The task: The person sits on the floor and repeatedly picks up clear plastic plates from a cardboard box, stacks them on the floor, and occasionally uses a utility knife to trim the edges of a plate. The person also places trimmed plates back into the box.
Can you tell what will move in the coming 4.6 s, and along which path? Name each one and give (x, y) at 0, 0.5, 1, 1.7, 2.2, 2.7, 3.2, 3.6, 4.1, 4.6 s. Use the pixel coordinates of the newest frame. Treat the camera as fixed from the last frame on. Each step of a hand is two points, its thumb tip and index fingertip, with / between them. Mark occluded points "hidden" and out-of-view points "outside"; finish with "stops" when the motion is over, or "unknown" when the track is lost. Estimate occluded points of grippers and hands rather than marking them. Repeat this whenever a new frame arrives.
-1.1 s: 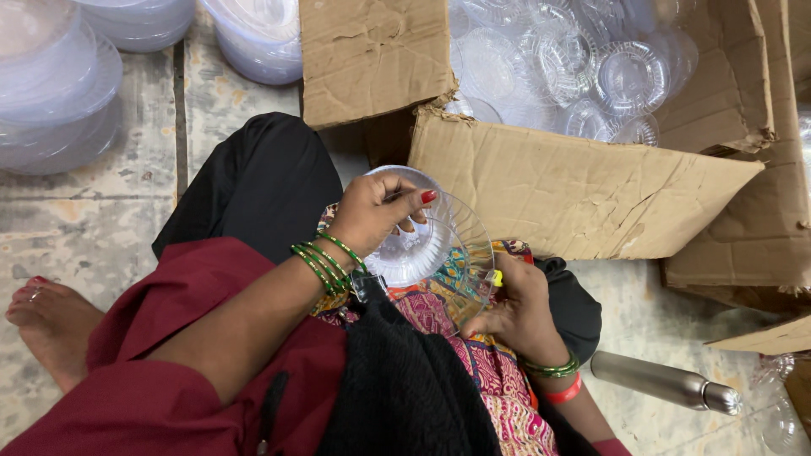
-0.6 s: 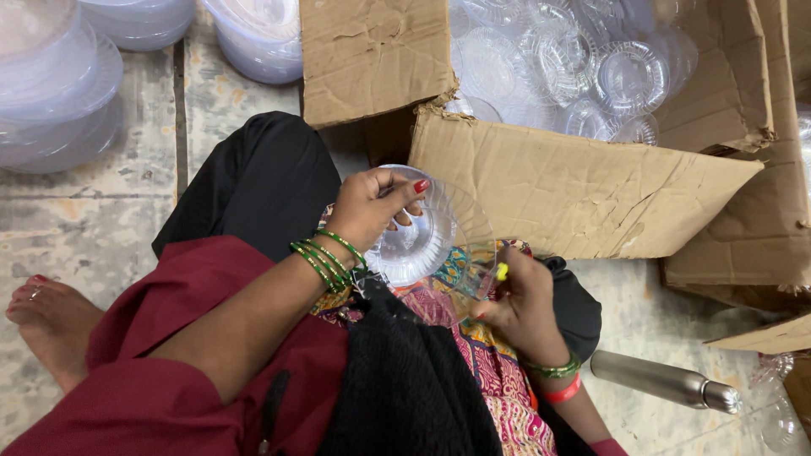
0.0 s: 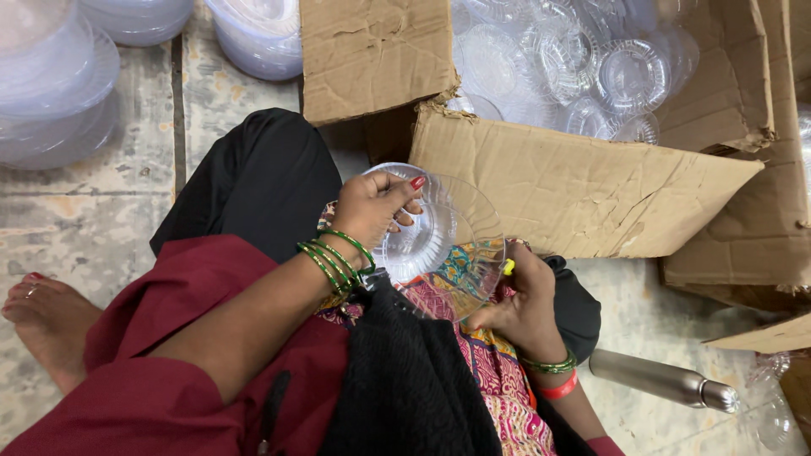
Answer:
clear plastic plate: (437, 248) (433, 249) (430, 253) (451, 236) (427, 208) (440, 198) (437, 198) (416, 199) (424, 210) (437, 224)
yellow utility knife: (507, 269) (493, 288) (498, 280) (554, 234) (561, 215) (520, 244) (516, 245) (493, 237) (513, 217) (500, 235)
left hand: (415, 183)/(414, 195) (405, 193)/(408, 203) (394, 198)/(398, 209) (423, 177)/(419, 181) (415, 151)/(415, 157) (393, 154)/(394, 157) (391, 156)/(402, 158) (375, 157)/(383, 158) (400, 166)/(403, 162) (430, 204)/(439, 185)
right hand: (466, 326)/(496, 262) (464, 314)/(472, 263) (467, 303)/(481, 269) (512, 223)/(517, 222) (518, 204)/(524, 207) (504, 220)/(507, 228) (504, 225)/(500, 216) (477, 219)/(474, 215) (511, 206)/(495, 193) (502, 226)/(483, 216)

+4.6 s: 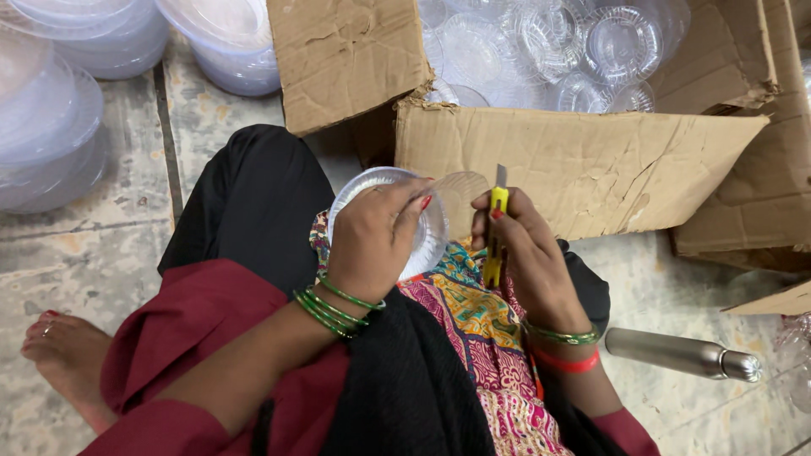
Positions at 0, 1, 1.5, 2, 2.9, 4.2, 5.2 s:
clear plastic plate: (431, 222) (449, 219) (446, 219) (447, 221) (446, 222) (444, 231) (392, 221)
yellow utility knife: (497, 225) (502, 235) (493, 234) (501, 231) (495, 229) (509, 153) (475, 207)
left hand: (422, 203)/(429, 183) (452, 234)/(458, 202) (451, 229)/(459, 199) (450, 233)/(461, 200) (448, 228)/(458, 196) (437, 187)/(453, 184) (361, 190)/(333, 161)
right hand: (497, 217)/(477, 208) (468, 235)/(468, 215) (468, 232)/(466, 231) (466, 231)/(470, 223) (465, 226)/(470, 229) (471, 174)/(480, 172) (445, 210)/(453, 205)

